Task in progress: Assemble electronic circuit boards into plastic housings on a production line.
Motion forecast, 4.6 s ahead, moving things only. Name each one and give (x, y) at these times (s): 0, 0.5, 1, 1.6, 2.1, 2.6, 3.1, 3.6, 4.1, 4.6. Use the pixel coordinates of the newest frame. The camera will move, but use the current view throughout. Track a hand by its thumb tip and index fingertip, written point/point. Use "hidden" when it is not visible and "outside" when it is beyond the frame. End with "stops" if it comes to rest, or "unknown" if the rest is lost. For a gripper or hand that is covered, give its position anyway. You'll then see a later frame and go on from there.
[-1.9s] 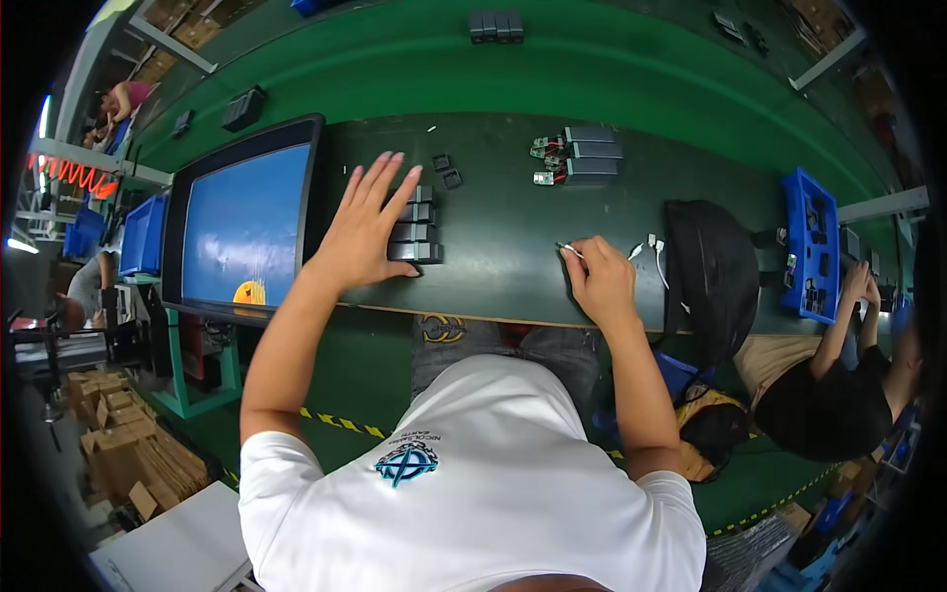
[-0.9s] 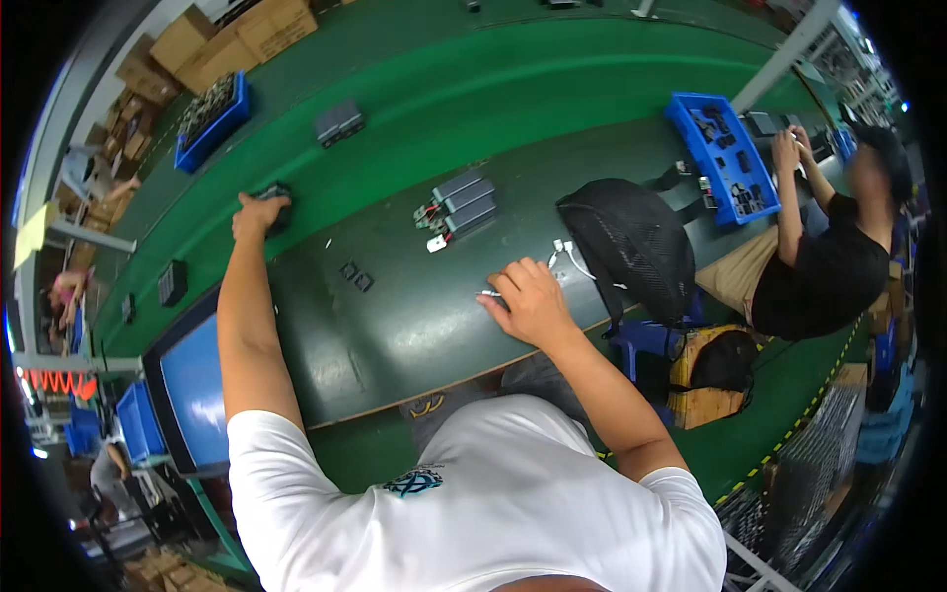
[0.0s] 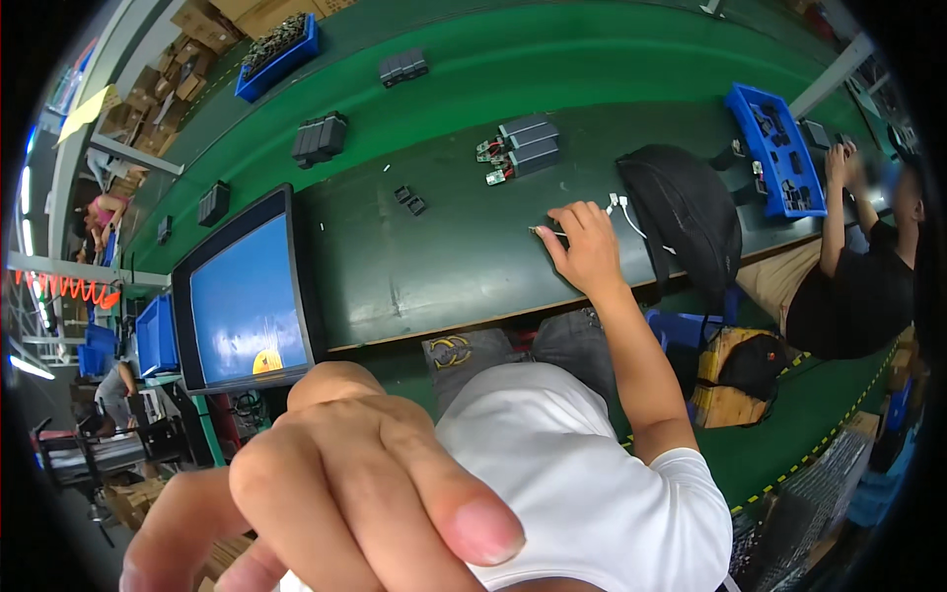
short white USB cable: (556, 232) (580, 233) stops
gray power bank housing with circuit board: (533, 149) (527, 156) (531, 149) (530, 233) (522, 281) (535, 287) (535, 286) (546, 295) (546, 287) (535, 273)
small black plastic end cap: (417, 206) (417, 206) (417, 206) (417, 206) (417, 206) (417, 206) (417, 206) (419, 225) (449, 240) (486, 258)
right hand: (545, 231)/(554, 216) (537, 172)/(530, 147) (539, 173)/(526, 155) (517, 241)/(525, 221) (516, 298)/(514, 259) (526, 303)/(526, 271) (522, 299)/(519, 271) (526, 298)/(527, 278) (524, 290)/(526, 273) (521, 272)/(521, 255)

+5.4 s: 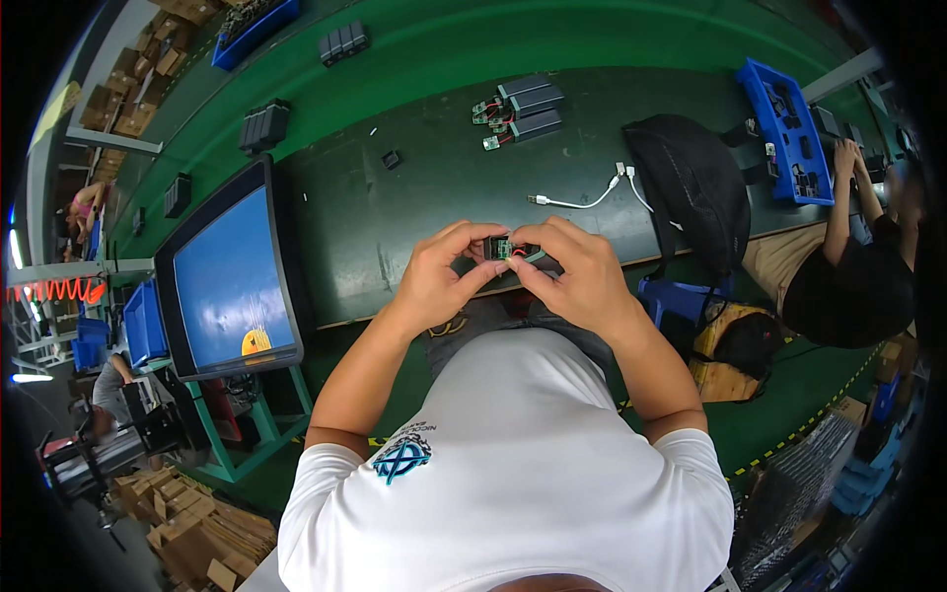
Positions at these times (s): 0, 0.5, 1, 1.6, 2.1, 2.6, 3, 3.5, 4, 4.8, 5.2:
short white USB cable: (583, 204) (583, 204) (583, 204) (583, 204) (583, 204) (583, 204) (583, 204) (583, 204) (583, 204) (583, 204) (547, 209)
gray power bank housing with circuit board: (540, 258) (538, 266) (524, 273) (533, 264) (542, 261) (542, 263) (536, 267) (537, 273) (548, 284) (485, 228) (451, 259)
small black plastic end cap: (491, 249) (491, 255) (487, 263) (501, 246) (504, 241) (506, 259) (514, 266) (515, 271) (529, 279) (467, 220) (451, 258)
left hand: (498, 267)/(503, 228) (498, 272)/(505, 234) (487, 276)/(502, 241) (501, 255)/(509, 236) (501, 253)/(507, 232) (505, 275)/(512, 242) (516, 287)/(520, 251) (518, 292)/(518, 257) (497, 286)/(525, 252) (450, 249)/(499, 243) (475, 268)/(462, 226)
right hand: (518, 264)/(519, 240) (516, 267)/(515, 244) (508, 277)/(505, 255) (506, 272)/(520, 208) (522, 271)/(528, 230) (527, 285)/(532, 239) (535, 283)/(537, 255) (521, 288)/(537, 258) (505, 291)/(544, 269) (485, 260)/(494, 218) (543, 209)/(546, 192)

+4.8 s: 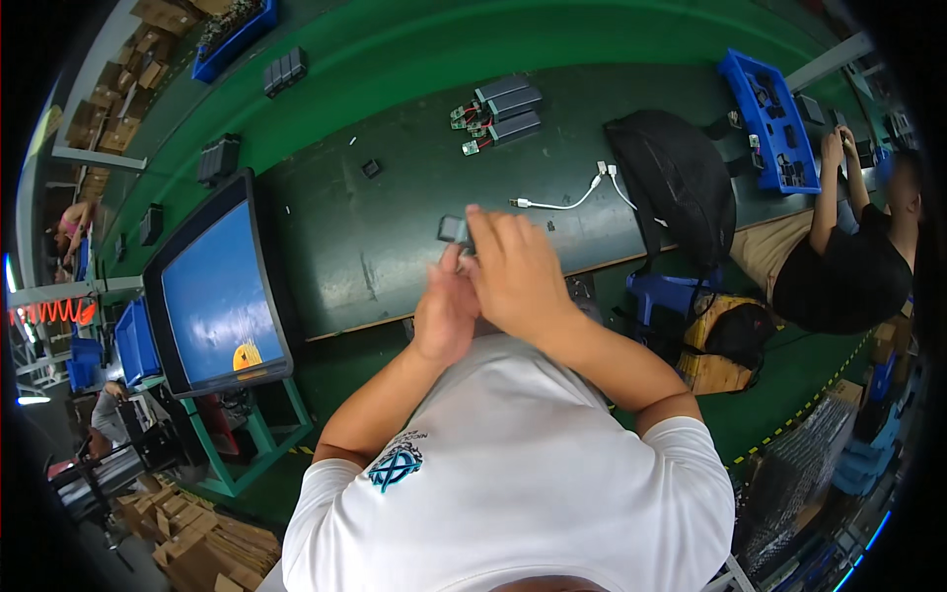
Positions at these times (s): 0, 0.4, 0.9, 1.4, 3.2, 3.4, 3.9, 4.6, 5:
short white USB cable: (565, 206) (528, 211) (495, 255) (504, 275) (503, 267) (639, 176) (584, 212) (531, 212) (531, 212)
gray power bank housing with circuit board: (468, 234) (436, 267) (453, 268) (469, 273) (492, 277) (447, 275) (453, 283) (387, 246) (393, 249)
small black plastic end cap: (448, 228) (438, 265) (459, 264) (477, 269) (501, 269) (454, 267) (453, 280) (402, 240) (404, 239)
left hand: (433, 256)/(483, 248) (459, 274)/(444, 234) (471, 271)/(459, 227) (465, 283)/(468, 243) (512, 283)/(501, 257) (460, 274)/(450, 253) (480, 294)/(470, 261) (398, 255)/(393, 227) (412, 254)/(392, 228)
right hand: (469, 267)/(476, 224) (526, 211)/(528, 194) (486, 261)/(495, 253) (491, 277)/(509, 273) (508, 257)/(523, 269) (653, 164)/(638, 187) (516, 204)/(535, 212) (530, 167)/(532, 148) (526, 159)/(515, 136)

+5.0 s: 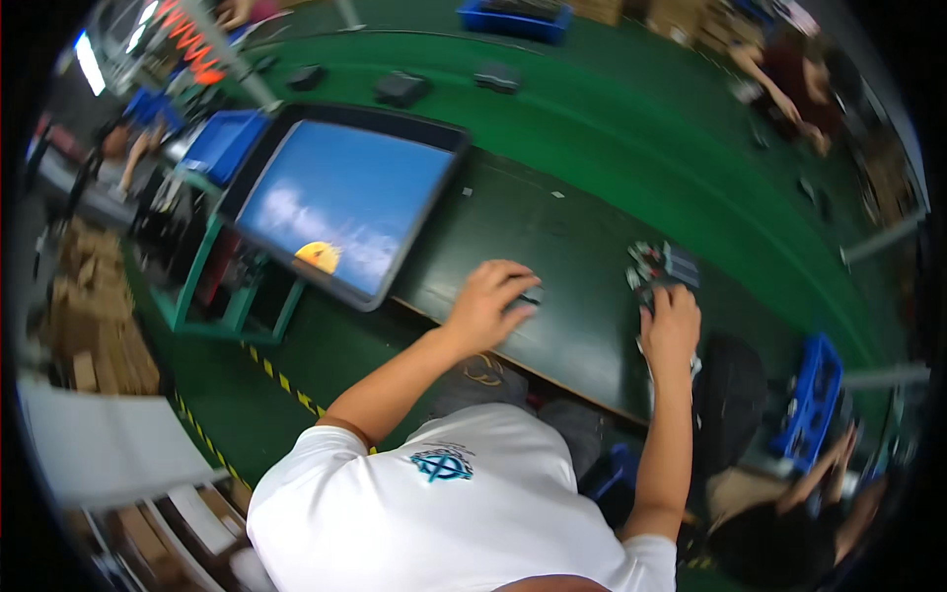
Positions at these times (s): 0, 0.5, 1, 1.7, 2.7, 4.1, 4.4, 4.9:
gray power bank housing with circuit board: (661, 297) (661, 319) (641, 315) (611, 364) (629, 373) (620, 380) (619, 381) (611, 383)
small black plastic end cap: (556, 226) (556, 226) (556, 226) (556, 226) (550, 233) (584, 348) (581, 348) (575, 354)
left hand: (529, 311)/(535, 281) (538, 320)/(542, 296) (579, 333)/(590, 298) (582, 370)/(589, 351) (555, 254)/(560, 227) (576, 358)/(604, 342) (577, 362)/(600, 344) (571, 368)/(588, 349)
right hand: (648, 311)/(657, 291) (649, 315)/(662, 306) (632, 315)/(646, 287) (610, 371)/(610, 338) (606, 368)/(622, 350) (597, 368)/(609, 356) (595, 369)/(606, 356) (588, 373)/(600, 358)

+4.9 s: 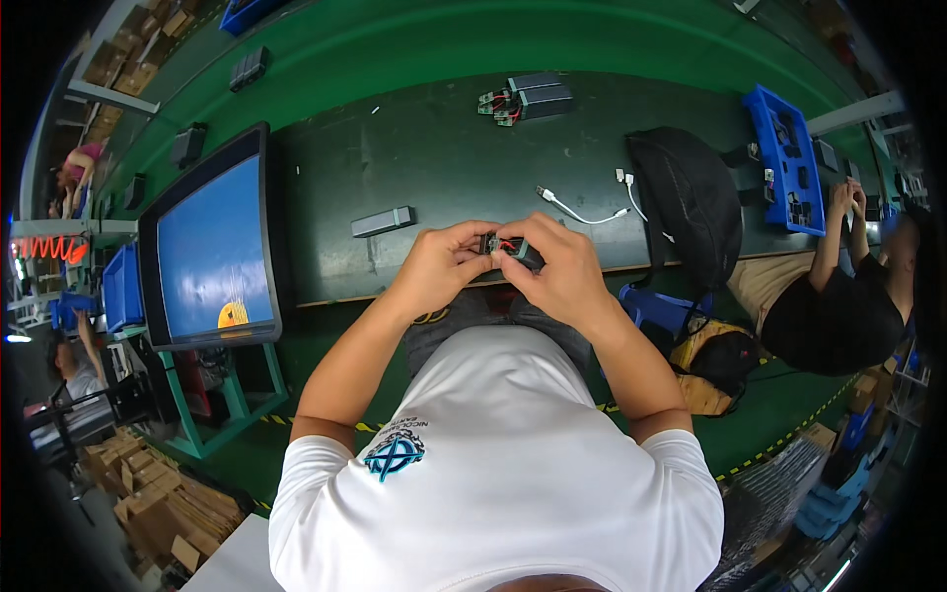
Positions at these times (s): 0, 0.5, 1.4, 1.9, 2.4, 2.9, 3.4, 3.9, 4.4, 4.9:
gray power bank housing with circuit board: (528, 256) (538, 256) (531, 259) (532, 255) (533, 260) (538, 253) (529, 248) (531, 255) (539, 288) (522, 271)
small black plastic end cap: (487, 244) (492, 245) (493, 243) (496, 228) (502, 237) (510, 249) (510, 247) (513, 253) (520, 283) (508, 269)
left hand: (492, 260)/(499, 231) (498, 263)/(505, 232) (494, 264)/(508, 222) (496, 237)/(505, 218) (490, 252)/(499, 220) (496, 265)/(509, 233) (496, 264)/(507, 231) (500, 269)/(512, 235) (507, 276)/(540, 236) (477, 259)/(525, 245)
right hand: (504, 258)/(504, 236) (509, 257)/(510, 236) (503, 264)/(509, 239) (505, 262)/(521, 223) (518, 272)/(522, 237) (522, 268)/(530, 239) (524, 267)/(538, 246) (510, 275)/(537, 245) (495, 293)/(524, 271) (481, 273)/(513, 258)

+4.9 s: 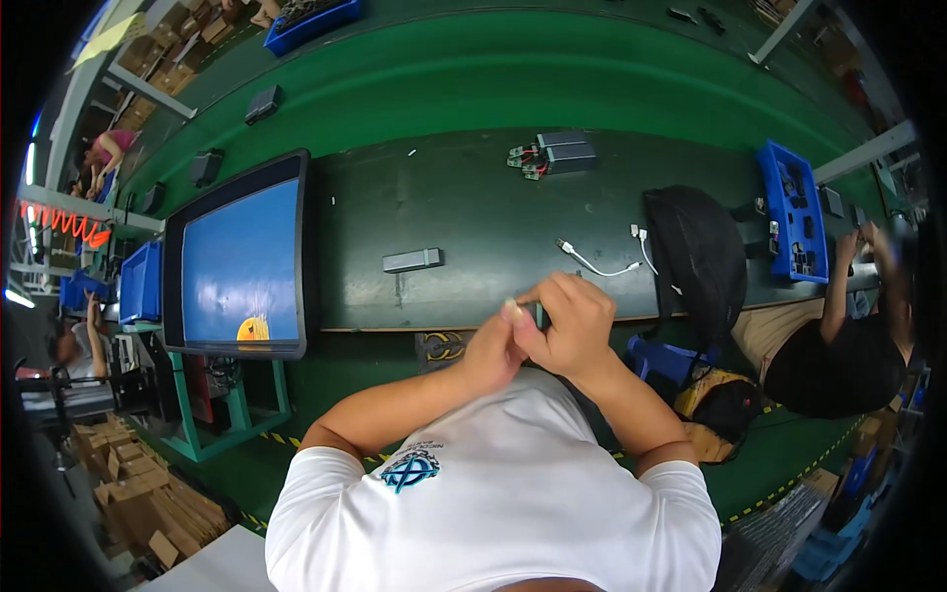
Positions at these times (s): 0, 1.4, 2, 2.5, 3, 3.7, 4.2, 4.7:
left hand: (500, 302)/(544, 292) (514, 320)/(528, 285) (519, 336)/(531, 304) (520, 336)/(531, 302) (520, 335)/(532, 301) (520, 323)/(532, 297) (521, 327)/(532, 301) (523, 333)/(539, 301)
right hand: (505, 315)/(535, 303) (534, 327)/(544, 293) (546, 322)/(555, 306) (541, 325)/(554, 307) (541, 326)/(553, 308) (535, 319)/(553, 303) (539, 319)/(555, 302) (519, 322)/(545, 311)

